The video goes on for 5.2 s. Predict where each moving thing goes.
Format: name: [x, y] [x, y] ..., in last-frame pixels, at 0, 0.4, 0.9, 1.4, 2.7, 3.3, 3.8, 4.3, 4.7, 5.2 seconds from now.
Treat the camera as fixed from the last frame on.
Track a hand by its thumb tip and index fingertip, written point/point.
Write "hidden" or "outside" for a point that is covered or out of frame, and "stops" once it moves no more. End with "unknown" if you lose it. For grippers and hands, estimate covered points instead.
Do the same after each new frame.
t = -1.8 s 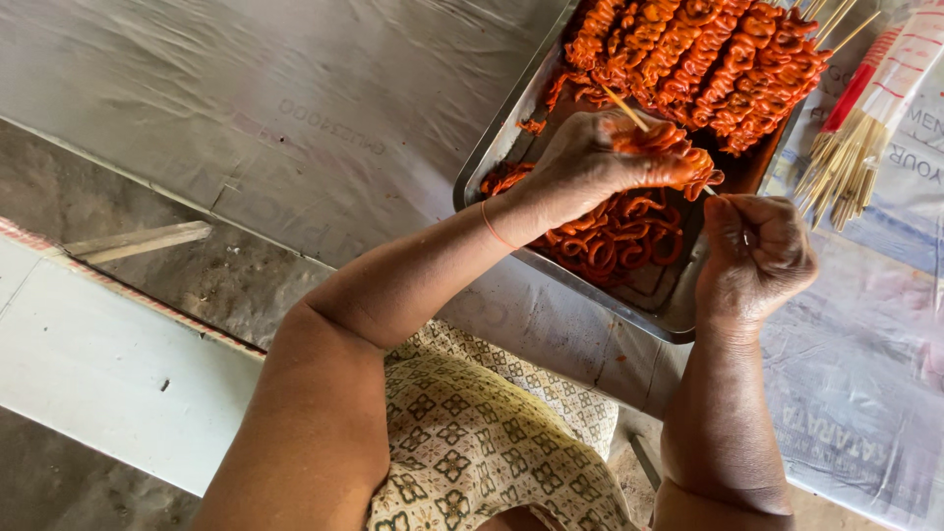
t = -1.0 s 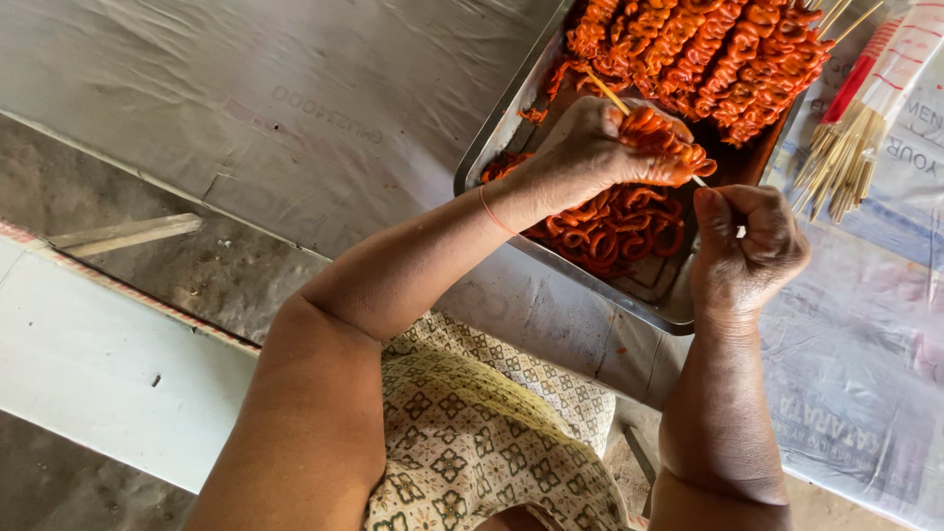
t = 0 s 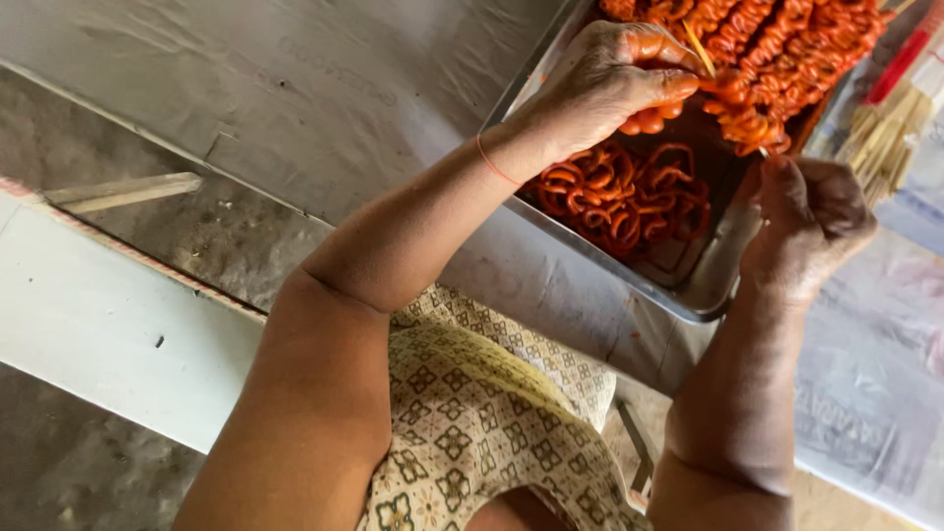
left hand: [686, 78]/[693, 78] [676, 56]/[685, 49] [667, 44]/[677, 33] [676, 50]/[683, 45] [657, 34]/[662, 27] [682, 61]/[700, 60] [683, 78]/[682, 76] [660, 41]/[673, 33] [669, 57]/[675, 41] [676, 77]/[685, 57]
right hand: [779, 164]/[774, 182] [787, 167]/[796, 178] [793, 177]/[804, 180] [772, 164]/[780, 179] [784, 181]/[807, 185] [761, 166]/[781, 182] [791, 167]/[790, 176] [787, 182]/[801, 180] [771, 164]/[784, 176] [771, 162]/[782, 175]

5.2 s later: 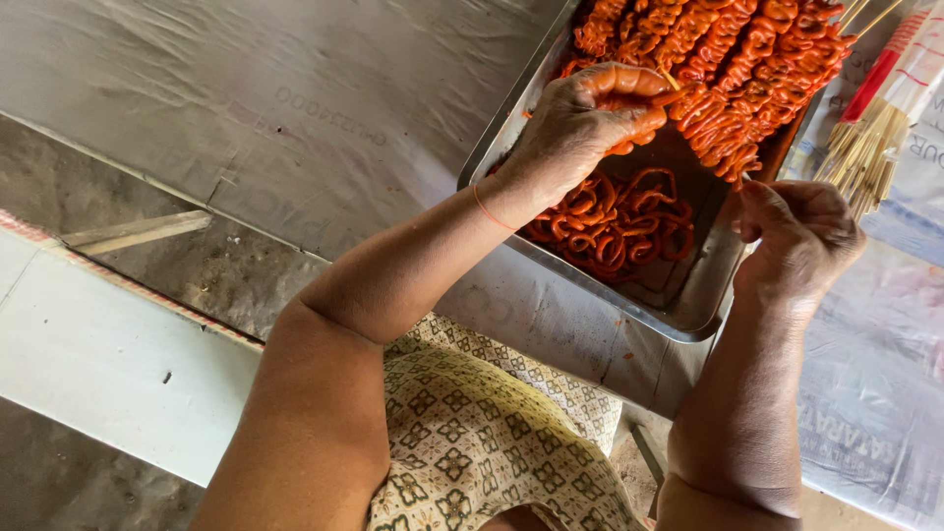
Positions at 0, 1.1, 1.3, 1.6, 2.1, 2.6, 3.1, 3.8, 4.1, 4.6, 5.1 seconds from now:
bamboo skewer with orange marinated intestine: [708, 125] [710, 126] [699, 128] [709, 128] [700, 139] [705, 130] [697, 129] [701, 127] [705, 123] [700, 126] [672, 131]
left hand: [656, 108]/[664, 89] [653, 95]/[659, 83] [657, 102]/[660, 88] [656, 103]/[661, 91] [641, 79]/[648, 73] [643, 83]/[654, 67] [664, 97]/[671, 84] [634, 67]/[646, 62] [637, 73]/[647, 63] [654, 92]/[669, 82] [654, 94]/[673, 81]
right hand: [754, 185]/[765, 198] [759, 190]/[784, 204] [747, 188]/[766, 198] [757, 190]/[759, 192] [766, 201]/[776, 198] [759, 188]/[770, 199] [738, 190]/[746, 196] [767, 197]/[777, 204] [767, 194]/[780, 205] [746, 195]/[762, 205] [720, 195]/[718, 196]

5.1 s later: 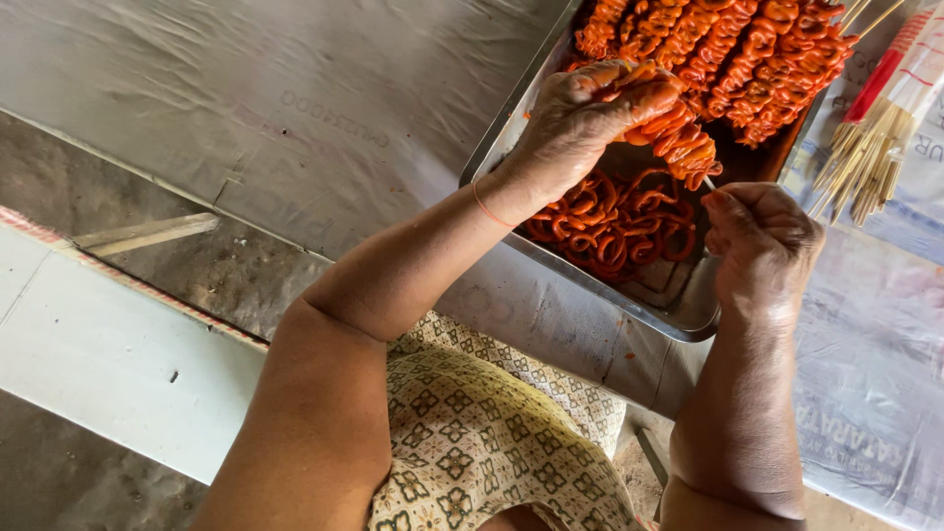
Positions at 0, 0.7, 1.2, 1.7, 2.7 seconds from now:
bamboo skewer with orange marinated intestine: [671, 131] [675, 125] [669, 107] [666, 114] [670, 121]
left hand: [652, 95]/[671, 82] [644, 84]/[668, 67] [686, 160]/[706, 143] [684, 146]/[692, 127] [681, 122]/[693, 100]

